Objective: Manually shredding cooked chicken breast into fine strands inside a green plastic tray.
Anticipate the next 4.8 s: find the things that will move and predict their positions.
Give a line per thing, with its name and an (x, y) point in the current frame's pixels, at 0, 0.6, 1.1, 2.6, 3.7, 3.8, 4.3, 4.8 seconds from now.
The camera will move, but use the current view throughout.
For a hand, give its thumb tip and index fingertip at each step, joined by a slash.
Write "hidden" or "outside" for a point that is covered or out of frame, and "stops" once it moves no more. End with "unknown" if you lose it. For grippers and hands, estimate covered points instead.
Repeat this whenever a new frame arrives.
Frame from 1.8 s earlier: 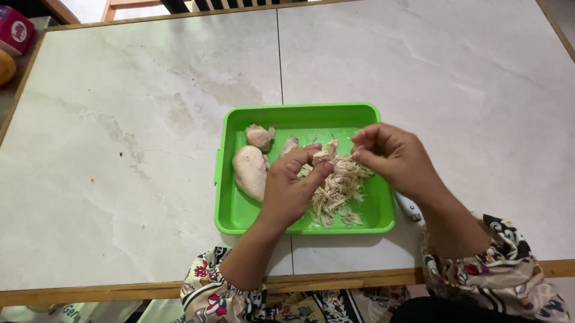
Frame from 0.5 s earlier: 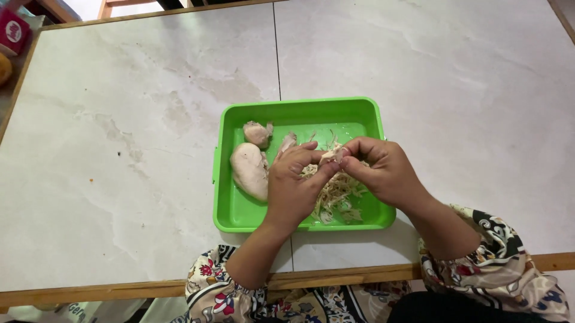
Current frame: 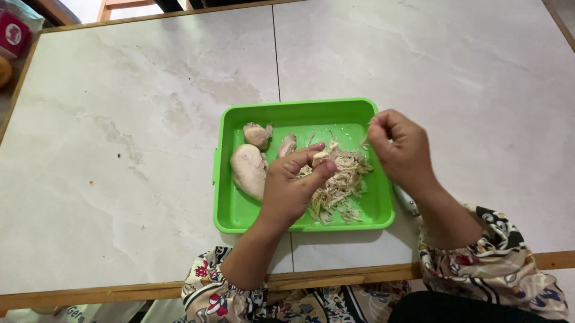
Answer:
small cooked chicken morsel: (322, 158) (332, 161) (322, 158) (328, 158) (327, 159) (328, 160) (325, 157) (309, 159)
left hand: (334, 164)/(328, 174) (343, 168)/(335, 171) (332, 163)/(323, 168) (337, 163)/(330, 167) (336, 161)/(330, 165) (336, 163)/(333, 166) (335, 162)/(329, 163) (327, 159)/(323, 158)
right hand: (375, 126)/(370, 135) (342, 158)/(341, 162) (341, 163)/(335, 156) (337, 159)/(339, 167) (338, 163)/(338, 168) (339, 164)/(339, 171) (336, 156)/(336, 162) (343, 156)/(344, 158)

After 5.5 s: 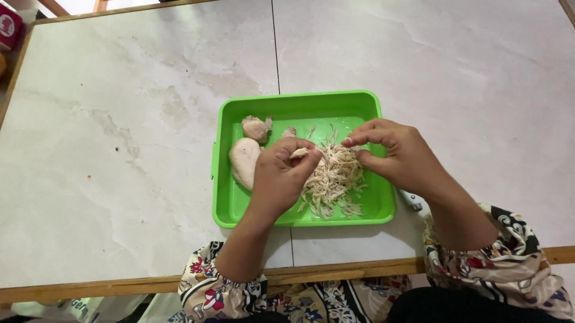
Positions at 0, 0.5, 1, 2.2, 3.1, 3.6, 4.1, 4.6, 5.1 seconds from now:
small cooked chicken morsel: (301, 153) (308, 157) (319, 152) (342, 155) (340, 151) (330, 143) (335, 150) (337, 150) (335, 154)
left hand: (322, 153)/(322, 153) (328, 157)/(330, 157) (320, 160)/(321, 149) (328, 154)/(327, 161) (343, 160)/(337, 161) (303, 140)/(305, 143) (336, 155)/(329, 141) (332, 156)/(336, 156) (340, 157)/(338, 163)
right hand: (358, 153)/(348, 147) (358, 139)/(358, 142) (354, 150)/(355, 147) (347, 147)/(341, 157) (342, 151)/(342, 156) (361, 136)/(357, 144) (345, 153)/(346, 134) (346, 152)/(347, 145) (341, 155)/(341, 148)

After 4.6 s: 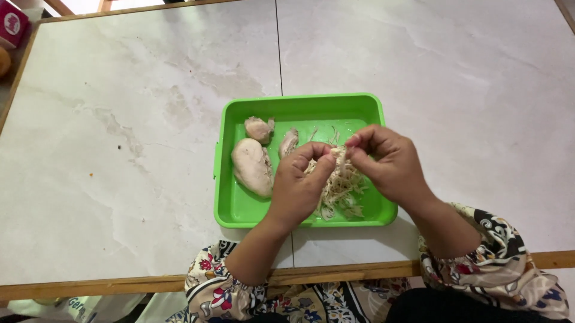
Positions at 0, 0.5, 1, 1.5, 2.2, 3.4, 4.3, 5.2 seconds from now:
small cooked chicken morsel: (339, 152) (336, 155) (304, 135) (334, 151) (335, 154) (342, 157) (334, 155) (337, 153)
left hand: (334, 157)/(337, 158) (342, 158)/(340, 164) (304, 138)/(309, 146) (335, 156)/(332, 164) (335, 157)/(332, 164) (346, 166)/(344, 160) (332, 154)/(329, 148) (334, 157)/(330, 161)
right hand: (347, 153)/(348, 147) (343, 157)/(343, 150) (373, 132)/(374, 125) (342, 159)/(356, 147) (344, 160)/(352, 146) (346, 150)/(343, 154) (343, 163)/(342, 160) (341, 158)/(340, 166)

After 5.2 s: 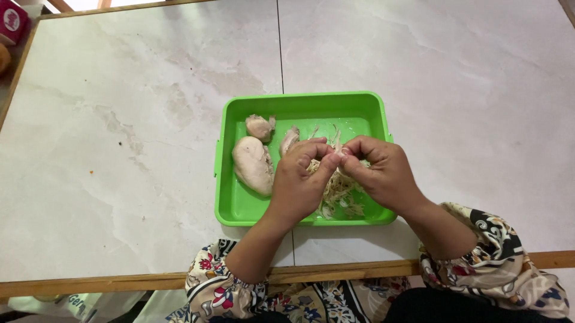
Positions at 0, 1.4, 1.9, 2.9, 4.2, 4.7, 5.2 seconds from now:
small cooked chicken morsel: (339, 151) (342, 156) (367, 142) (374, 129) (370, 131) hidden hidden
elongated cooked chicken piece: (289, 140) (289, 140) (289, 140) (289, 140) (289, 140) (289, 140) (303, 142)
left hand: (337, 155)/(332, 159) (340, 156)/(336, 162) (335, 153)/(332, 156) (332, 153)/(328, 158) (316, 145)/(315, 149) (291, 158)/(285, 156) (286, 146)/(287, 145)
right hand: (343, 156)/(342, 164) (344, 161)/(346, 163) (363, 139)/(363, 141) (374, 127)/(376, 138) (369, 139)/(368, 139) (343, 183)/(334, 160) (351, 150)/(352, 147)

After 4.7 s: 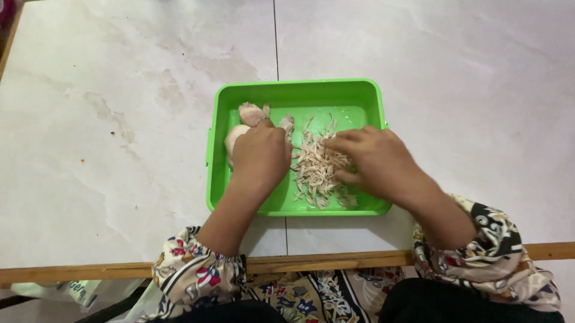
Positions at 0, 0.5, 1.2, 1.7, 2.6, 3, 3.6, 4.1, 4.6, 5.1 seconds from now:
elongated cooked chicken piece: (287, 127) (296, 134) (330, 147) (331, 164) (343, 157) (315, 136) (284, 124) stops
small pale chicken strip: hidden hidden hidden hidden hidden (358, 128) (337, 138) (328, 140) stops
left hand: (285, 147)/(279, 145) (280, 135)/(282, 134) (330, 153)/(330, 145) (333, 164)/(332, 162) (342, 149)/(342, 150) (312, 131)/(317, 132) (330, 152)/(335, 140) (329, 147)/(328, 138) (328, 146)/(326, 147) (333, 146)/(332, 145)
right hand: (337, 173)/(329, 149) (345, 139)/(347, 136) (324, 152)/(325, 143) (341, 147)/(338, 152) (334, 142)/(329, 144) (350, 135)/(341, 135) (339, 143)/(341, 120) (338, 145)/(337, 142) (340, 139)/(338, 149) (344, 134)/(348, 141)

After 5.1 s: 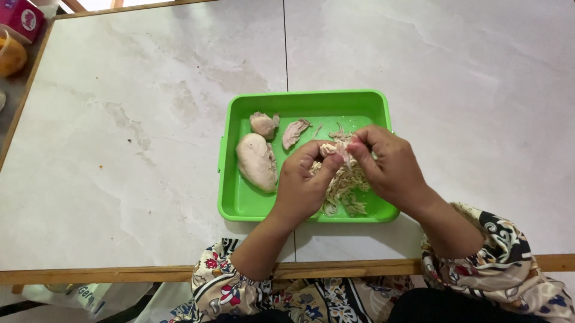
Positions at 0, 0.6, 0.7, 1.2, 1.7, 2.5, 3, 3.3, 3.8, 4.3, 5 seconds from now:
small pale chicken strip: (334, 150) (335, 152) (329, 152) (327, 150) (325, 147) (332, 150) (322, 146) (331, 151) (328, 150) (324, 149) (338, 152)
left hand: (340, 154)/(339, 153) (343, 159)/(339, 159) (342, 160)/(341, 156) (341, 157)/(336, 149) (340, 153)/(333, 153) (339, 158)/(335, 156) (332, 150)/(329, 156) (338, 159)/(331, 160) (336, 158)/(328, 162) (336, 157)/(330, 163) (340, 160)/(337, 158)
right hand: (350, 143)/(354, 150) (351, 151)/(350, 160) (372, 127)/(367, 134) (345, 154)/(341, 160) (338, 157)/(337, 156) (340, 155)/(337, 146) (364, 129)/(361, 140) (342, 151)/(344, 157) (342, 156)/(339, 153) (358, 140)/(356, 139) (343, 151)/(345, 158)

